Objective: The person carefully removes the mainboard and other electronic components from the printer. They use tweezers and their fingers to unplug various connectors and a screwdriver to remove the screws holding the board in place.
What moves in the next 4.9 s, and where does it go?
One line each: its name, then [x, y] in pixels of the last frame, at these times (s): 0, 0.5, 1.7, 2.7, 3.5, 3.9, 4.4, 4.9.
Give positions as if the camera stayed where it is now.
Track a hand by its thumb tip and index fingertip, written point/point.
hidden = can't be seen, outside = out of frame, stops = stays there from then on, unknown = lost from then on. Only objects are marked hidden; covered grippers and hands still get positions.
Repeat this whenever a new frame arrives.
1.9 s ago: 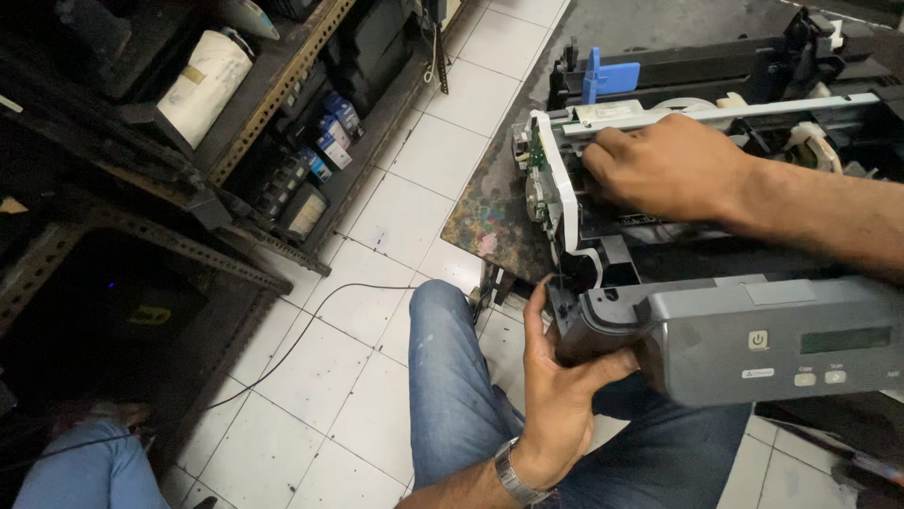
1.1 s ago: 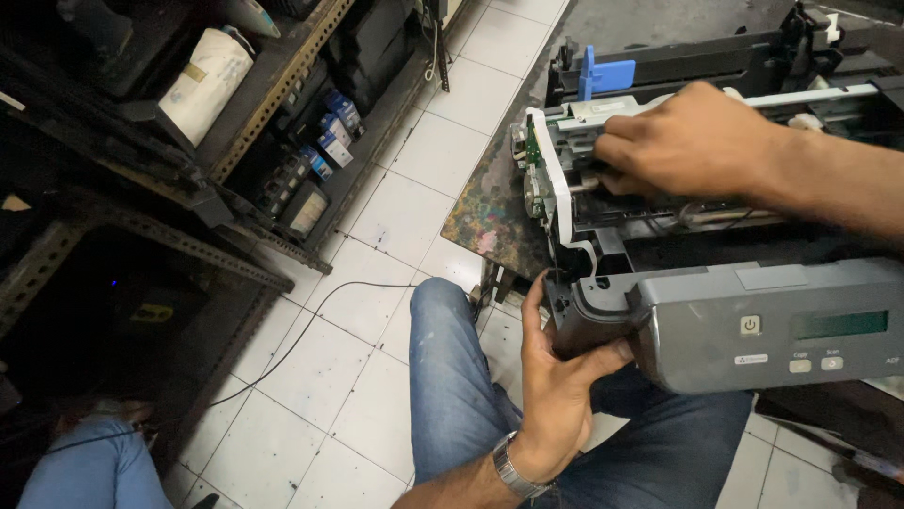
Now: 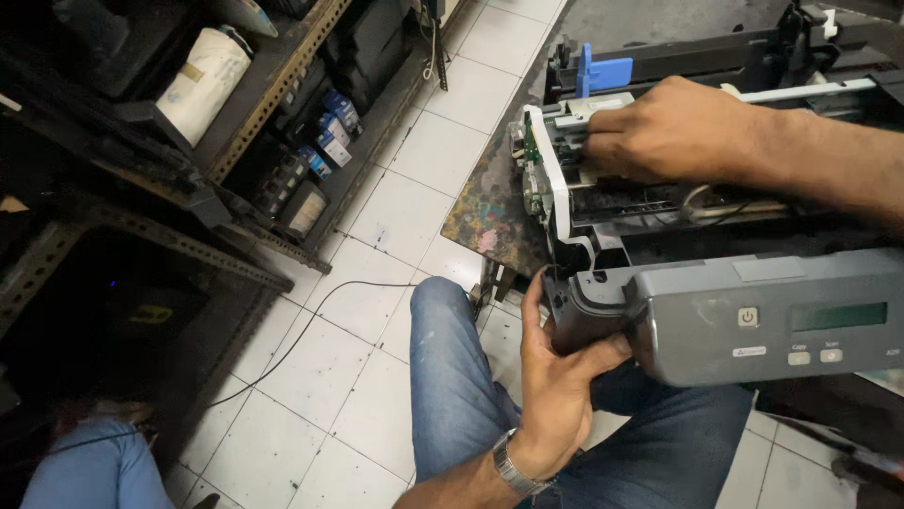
opened grey inkjet printer: [777, 198] [777, 196] [795, 188] [781, 178] [781, 180] [775, 180] [773, 183] [767, 189]
left hand: [628, 344]/[552, 267] [632, 346]/[552, 269] [631, 331]/[559, 265] [621, 323]/[550, 260] [616, 323]/[546, 261] [615, 329]/[546, 261] [615, 334]/[543, 264] [614, 337]/[540, 265]
right hand: [609, 156]/[618, 150] [604, 174]/[622, 151] [596, 167]/[599, 86] [591, 145]/[582, 83] [561, 146]/[584, 89] [572, 148]/[594, 97] [567, 156]/[592, 94] [579, 151]/[597, 107]

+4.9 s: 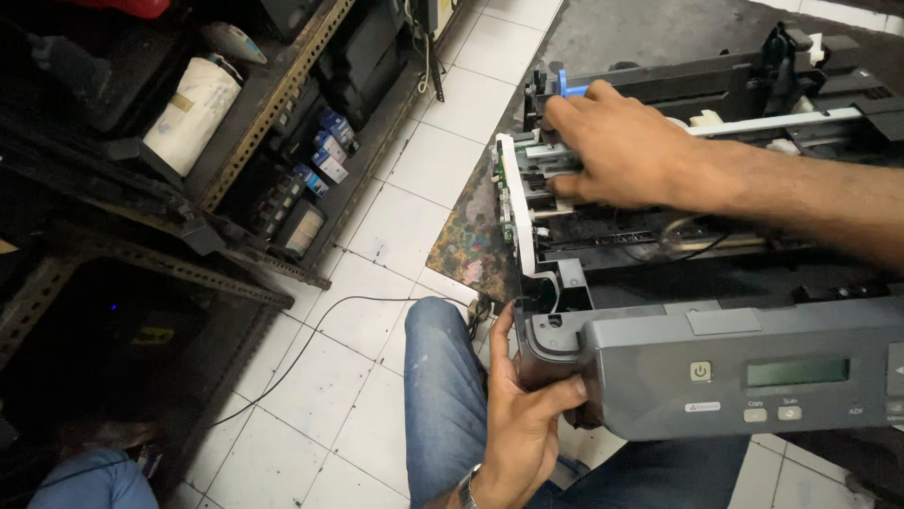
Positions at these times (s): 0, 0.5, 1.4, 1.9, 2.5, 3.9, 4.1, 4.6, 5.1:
opened grey inkjet printer: [743, 233] [743, 232] [737, 233] [740, 236] [739, 238] [723, 241] [726, 243] [721, 254] [708, 261]
left hand: [589, 385]/[519, 303] [591, 382]/[519, 301] [585, 382]/[512, 306] [587, 382]/[515, 304] [589, 385]/[514, 306] [573, 383]/[507, 302] [575, 388]/[512, 303] [569, 392]/[509, 305] [566, 397]/[504, 311]
right hand: [555, 187]/[571, 143] [536, 193]/[555, 131] [530, 187]/[565, 146] [573, 189]/[550, 136] [572, 193]/[554, 140] [552, 203]/[540, 187] [555, 209]/[547, 188] [561, 222]/[553, 212] [536, 239]/[540, 229]

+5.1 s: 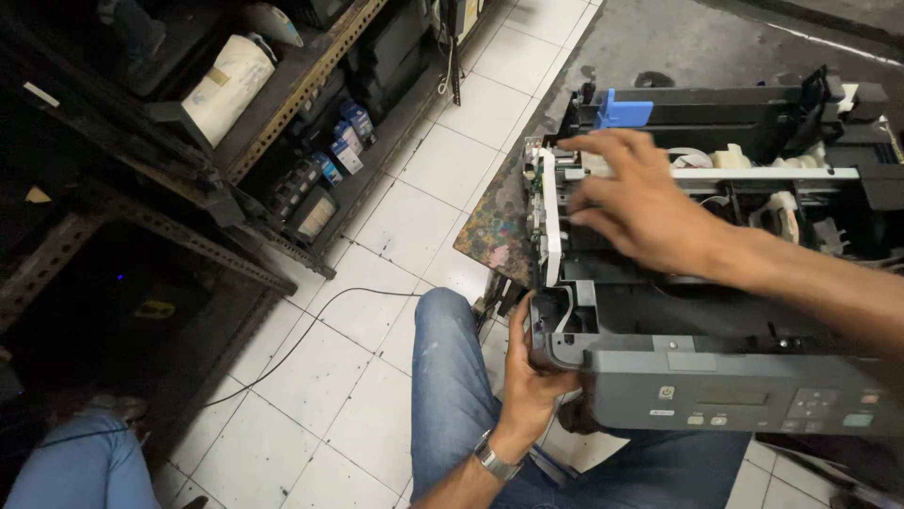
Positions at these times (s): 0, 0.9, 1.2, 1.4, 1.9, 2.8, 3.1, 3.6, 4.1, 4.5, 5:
small black plastic part: hidden [724, 322] [736, 382] [747, 394] [730, 398] [726, 399] [725, 401] [729, 409] [731, 409] [731, 410] [721, 389]
left hand: [594, 375]/[532, 293] [527, 379]/[512, 344] [714, 413]/[722, 375] [734, 424]/[737, 379] [717, 410]/[722, 380] [724, 412]/[715, 393] [723, 414]/[716, 395] [720, 417]/[718, 390] [724, 426]/[732, 394] [717, 416]/[729, 396] [708, 399]/[711, 383]
right hand: [576, 219]/[579, 211] [745, 299]/[725, 286] [754, 386]/[735, 346] [765, 408]/[753, 357] [744, 410]/[740, 358] [736, 384]/[714, 358] [739, 391]/[716, 363] [743, 412]/[730, 372] [735, 418]/[743, 386] [717, 424]/[748, 382] [720, 408]/[745, 373]

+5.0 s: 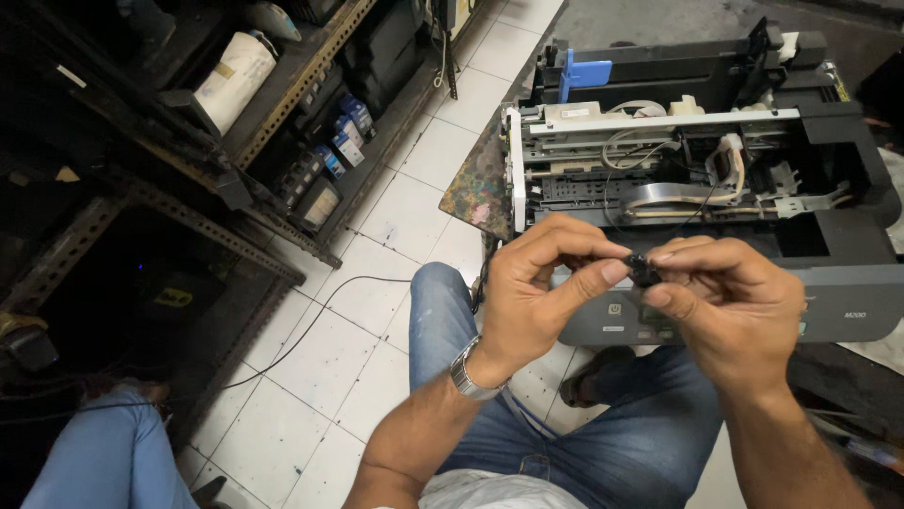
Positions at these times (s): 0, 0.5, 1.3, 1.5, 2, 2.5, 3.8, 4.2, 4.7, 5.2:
left hand: [619, 267]/[622, 255] [609, 258]/[611, 252] [477, 273]/[484, 280] [473, 276]/[479, 280] [482, 257]/[486, 264] [535, 182]/[494, 127] [519, 150]/[505, 121] [514, 125]/[513, 95] [533, 146]/[527, 128] [541, 150]/[532, 124]
right hand: [650, 298]/[670, 267] [629, 292]/[649, 263] [578, 177]/[605, 159] [562, 172]/[578, 158] [557, 164]/[563, 155] [563, 164]/[568, 156] [557, 153]/[583, 145] [566, 170]/[578, 153] [646, 195]/[666, 160] [538, 159]/[569, 113]

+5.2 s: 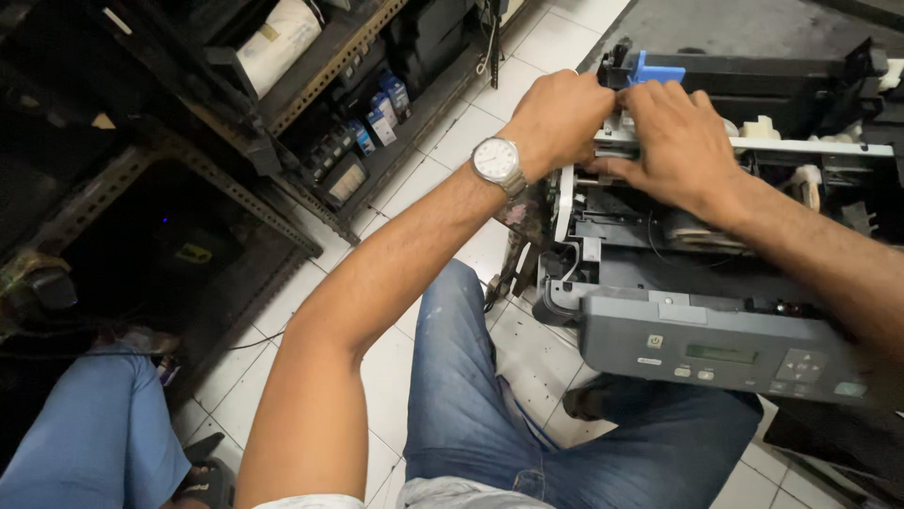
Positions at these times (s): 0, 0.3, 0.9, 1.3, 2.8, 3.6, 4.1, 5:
left hand: [590, 155]/[586, 126] [547, 103]/[549, 78] [552, 203]/[558, 173] stops
right hand: [587, 165]/[630, 120] [595, 164]/[627, 119] [592, 166]/[627, 121] [588, 165]/[628, 115] [590, 172]/[613, 111] [588, 175]/[595, 166] [588, 162]/[607, 162] [599, 168]/[629, 158]

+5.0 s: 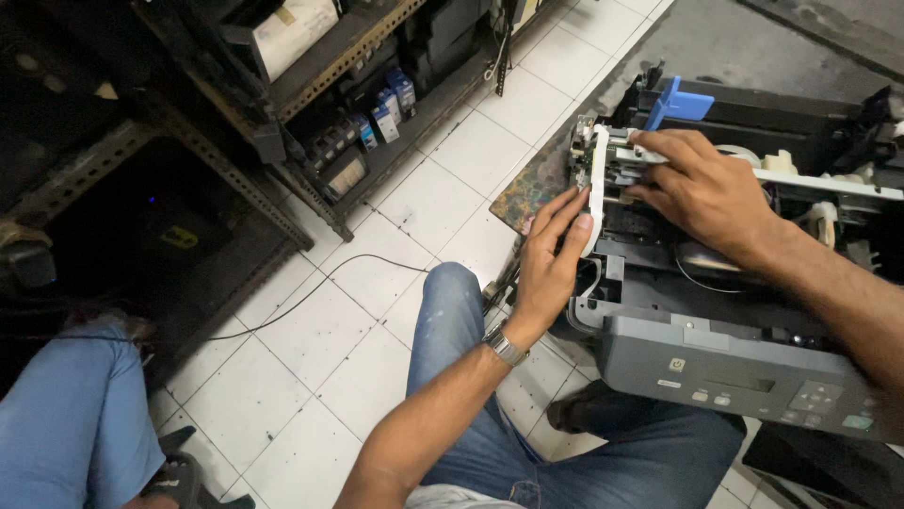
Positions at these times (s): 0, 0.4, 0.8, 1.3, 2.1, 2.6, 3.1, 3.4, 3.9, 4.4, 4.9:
left hand: [587, 220]/[590, 189] [636, 213]/[611, 115] [616, 161]/[639, 101] [620, 155]/[623, 131] [558, 245]/[563, 228] [560, 263]/[565, 250] [558, 272]/[564, 260] [556, 279]/[564, 267] [590, 276]/[577, 247] [595, 287]/[579, 253] [566, 324]/[544, 275]
right hand: [629, 191]/[660, 184] [639, 183]/[667, 188] [644, 186]/[663, 172] [635, 181]/[657, 158] [620, 184]/[654, 147] [617, 182]/[651, 149] stops

